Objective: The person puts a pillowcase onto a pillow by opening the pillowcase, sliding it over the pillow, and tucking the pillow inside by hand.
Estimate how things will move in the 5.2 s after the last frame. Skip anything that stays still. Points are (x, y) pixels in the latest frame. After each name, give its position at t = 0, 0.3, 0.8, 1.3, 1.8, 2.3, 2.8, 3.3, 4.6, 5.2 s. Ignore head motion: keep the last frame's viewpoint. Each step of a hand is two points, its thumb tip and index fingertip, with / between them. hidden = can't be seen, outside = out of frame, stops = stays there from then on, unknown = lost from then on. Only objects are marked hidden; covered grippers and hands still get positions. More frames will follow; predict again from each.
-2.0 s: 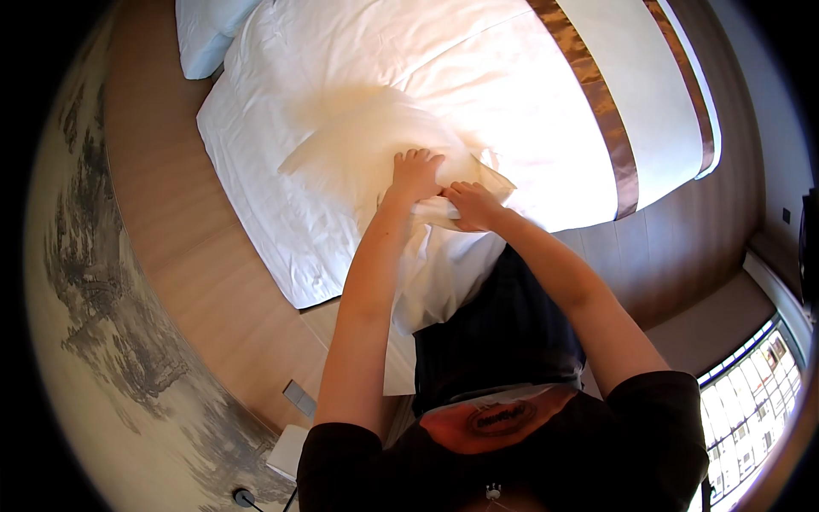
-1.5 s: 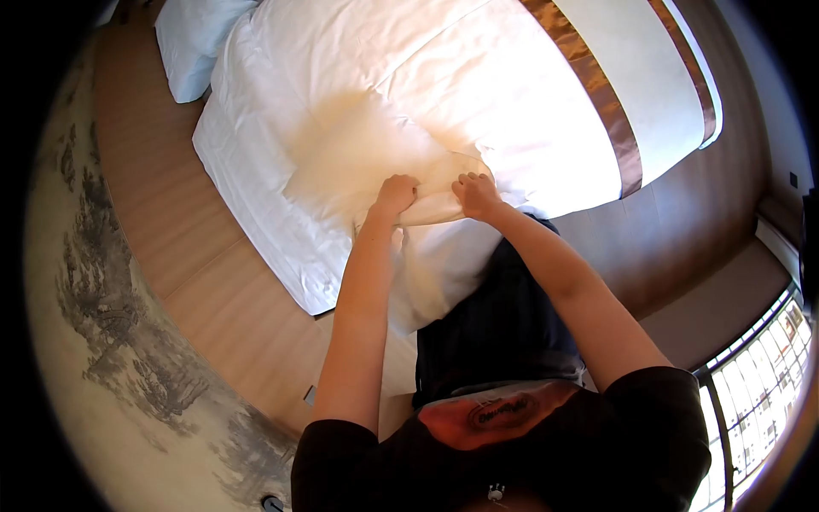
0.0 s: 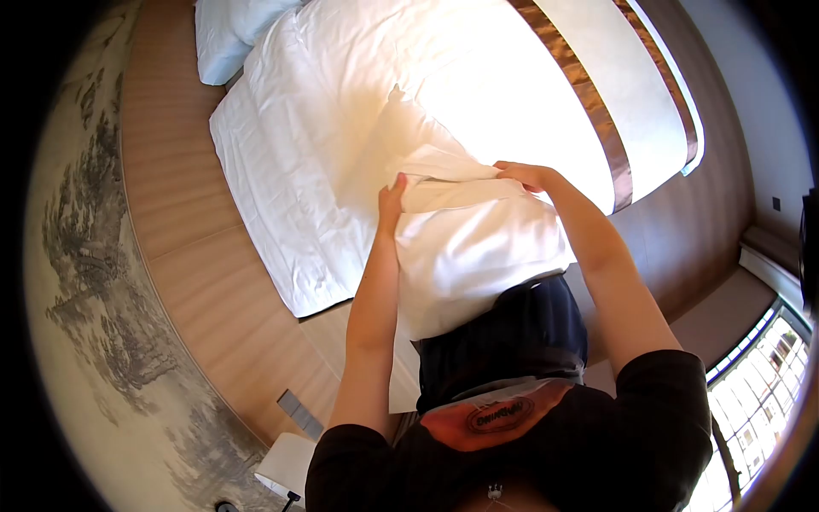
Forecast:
white pillow: (416, 173) (399, 145) (404, 163) (385, 187) (384, 177) (392, 174) (379, 146) (418, 157) (400, 165) (418, 195)
white pillowcase: (473, 243) (442, 244) (435, 269) (416, 286) (414, 277) (415, 269) (397, 247) (420, 240) (429, 231) (457, 258)
left hand: (403, 174)/(409, 178) (347, 179)/(369, 167) (357, 197)/(362, 188) (401, 258)/(397, 237) (398, 263)/(402, 259) (386, 225)/(383, 216) (356, 156)/(348, 150) (377, 183)/(373, 169) (388, 206)/(381, 194) (403, 237)/(416, 237)
right hand: (492, 178)/(488, 179) (443, 150)/(436, 151) (414, 213)/(416, 209) (431, 249)/(431, 216) (414, 214)/(404, 183) (402, 205)/(401, 202) (390, 191)/(387, 195) (406, 192)/(402, 196) (429, 154)/(427, 149) (410, 201)/(413, 192)

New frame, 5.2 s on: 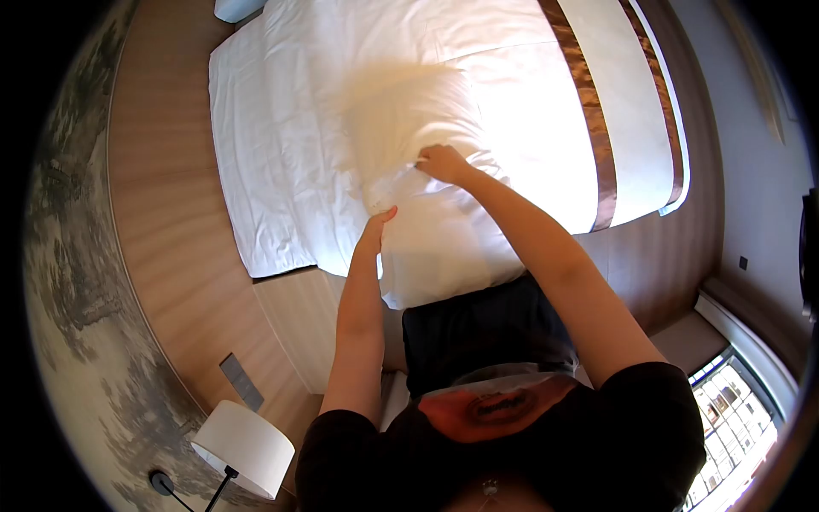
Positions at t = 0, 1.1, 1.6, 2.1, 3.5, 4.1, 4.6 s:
white pillow: (422, 166) (442, 148) (447, 149) (422, 159) (414, 141) (439, 133) (461, 126)
white pillowcase: (448, 237) (475, 225) (471, 226) (461, 222) (438, 233) (445, 222) (461, 199)
left hand: (396, 206)/(407, 209) (473, 173)/(475, 164) (452, 177)/(460, 178) (451, 185)/(457, 185) (399, 182)/(398, 174) (441, 139)/(432, 105) (462, 156)/(466, 160)
right hand: (416, 169)/(419, 161) (505, 175)/(503, 172) (489, 178)/(486, 170) (448, 133)/(445, 130) (433, 173)/(436, 161) (452, 184)/(449, 170) (472, 137)/(472, 130)

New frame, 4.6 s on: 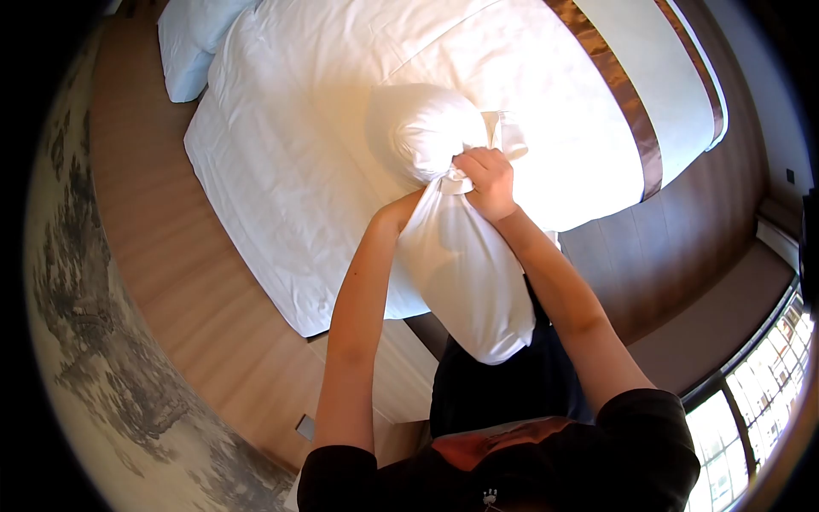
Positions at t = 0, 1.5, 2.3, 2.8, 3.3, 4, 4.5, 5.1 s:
white pillow: (442, 160) (373, 178) (372, 201) (376, 193) (386, 181) (383, 189) (375, 181) (347, 202)
white pillowcase: (471, 262) (427, 247) (410, 290) (431, 273) (448, 263) (447, 255) (441, 246) (419, 274)
left hand: (458, 198)/(467, 196) (338, 236)/(340, 227) (374, 283)/(369, 293) (419, 190)/(411, 173) (464, 179)/(441, 162) (439, 204)/(441, 197) (392, 191)/(401, 189) (356, 289)/(357, 282)
right hand: (461, 171)/(456, 164) (439, 153)/(456, 131) (451, 303)/(443, 302) (465, 188)/(475, 190) (484, 202)/(476, 204) (433, 157)/(421, 162) (460, 153)/(468, 148) (342, 249)/(329, 240)

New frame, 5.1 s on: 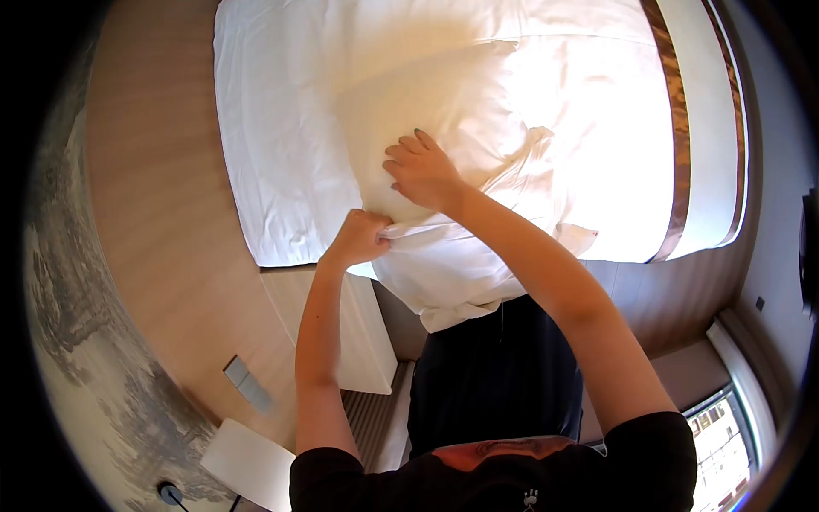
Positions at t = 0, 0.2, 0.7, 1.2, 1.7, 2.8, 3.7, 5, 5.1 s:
white pillow: (435, 134) (433, 144) (430, 152) (421, 166) (428, 161) (475, 138) (471, 132) (580, 364) (590, 345)
white pillowcase: (467, 250) (464, 248) (452, 256) (448, 250) (461, 249) (492, 249) (507, 233) (590, 362) (637, 308)
left hand: (385, 239)/(388, 230) (362, 238)/(374, 224) (366, 227)/(369, 219) (364, 178)/(365, 168) (362, 191)/(368, 179) (485, 189)/(488, 188) (463, 162)/(472, 165) (331, 344)/(363, 280) (329, 307)/(356, 240)
right hand: (400, 185)/(390, 168) (382, 207)/(374, 179) (387, 209)/(388, 201) (387, 214)/(381, 216) (444, 152)/(431, 152) (510, 183)/(503, 179) (506, 149)/(509, 136) (782, 339)/(762, 303) unknown

